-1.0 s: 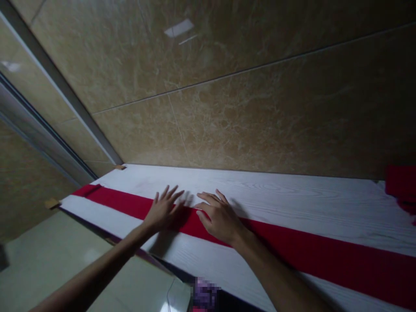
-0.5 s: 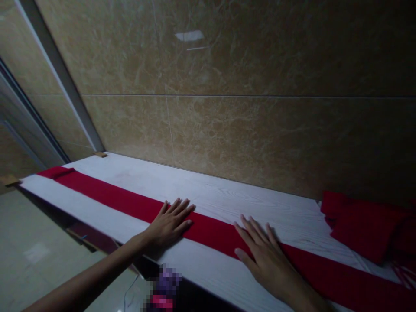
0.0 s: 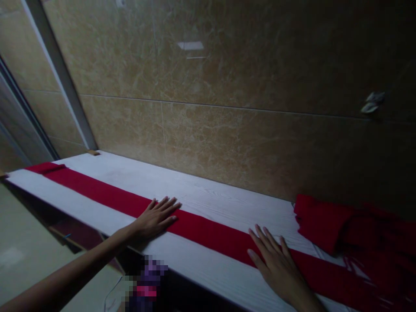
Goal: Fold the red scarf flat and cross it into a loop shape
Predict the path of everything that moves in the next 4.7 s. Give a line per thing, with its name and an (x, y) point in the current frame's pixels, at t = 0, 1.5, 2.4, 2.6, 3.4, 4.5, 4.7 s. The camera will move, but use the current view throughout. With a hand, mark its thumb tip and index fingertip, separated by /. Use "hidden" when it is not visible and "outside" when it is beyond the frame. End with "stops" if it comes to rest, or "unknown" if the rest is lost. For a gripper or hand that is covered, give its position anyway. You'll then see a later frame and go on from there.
left hand: (176, 218)/(181, 204) (208, 220)/(203, 217) (218, 233)/(228, 218) (222, 233)/(232, 218) (219, 203)/(211, 213) stops
right hand: (248, 251)/(248, 231) (224, 225)/(223, 216) (219, 196)/(217, 191) (219, 196)/(216, 191) (212, 203)/(213, 203) (209, 204)/(220, 216) (209, 203)/(221, 216)

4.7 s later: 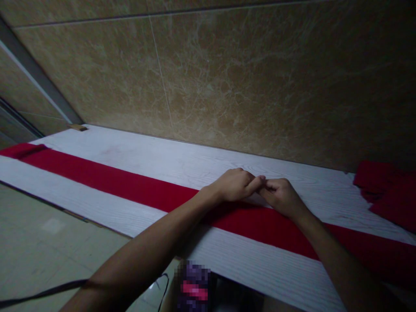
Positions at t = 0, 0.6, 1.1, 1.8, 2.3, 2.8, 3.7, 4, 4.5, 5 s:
left hand: (266, 180)/(249, 196) (266, 182)/(251, 193) (253, 191)/(253, 184) (246, 179)/(248, 177) (251, 184)/(253, 183) (250, 185)/(252, 184) (252, 185)/(254, 184) (252, 185)/(253, 184) (253, 185)/(251, 185) (256, 187)/(250, 185)

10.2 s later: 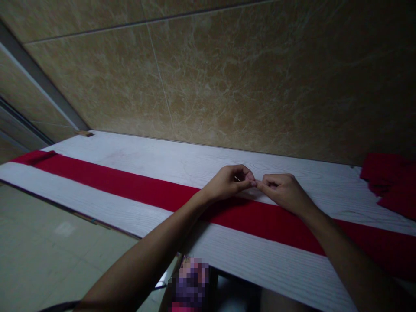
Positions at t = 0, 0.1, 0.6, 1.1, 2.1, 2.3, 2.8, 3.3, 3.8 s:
left hand: (259, 185)/(253, 184) (258, 184)/(253, 183) (260, 184)/(254, 183) (258, 184)/(254, 183) (258, 184)/(254, 183) (258, 183)/(254, 183) (258, 184)/(254, 183) (257, 195)/(255, 178) (256, 194)/(252, 177)
right hand: (254, 181)/(273, 194) (254, 181)/(273, 194) (254, 181)/(273, 194) (254, 181)/(273, 194) (254, 181)/(273, 194) (254, 180)/(274, 193) (254, 181)/(273, 193) (256, 176)/(253, 170) (274, 213)/(271, 194)

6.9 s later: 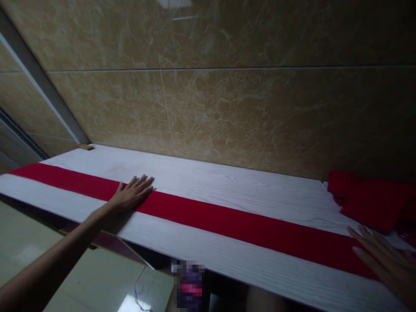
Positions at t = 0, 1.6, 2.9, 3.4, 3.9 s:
left hand: (147, 193)/(154, 186) (156, 207)/(166, 197) unknown

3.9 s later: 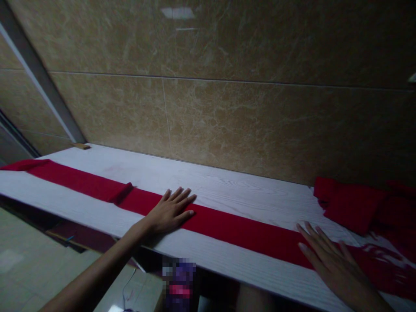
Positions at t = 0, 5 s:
long red fringed scarf: (205, 221) (183, 222)
left hand: (195, 214)/(196, 197) (277, 207)/(294, 203)
right hand: (305, 255)/(292, 235) (357, 253)/(302, 222)

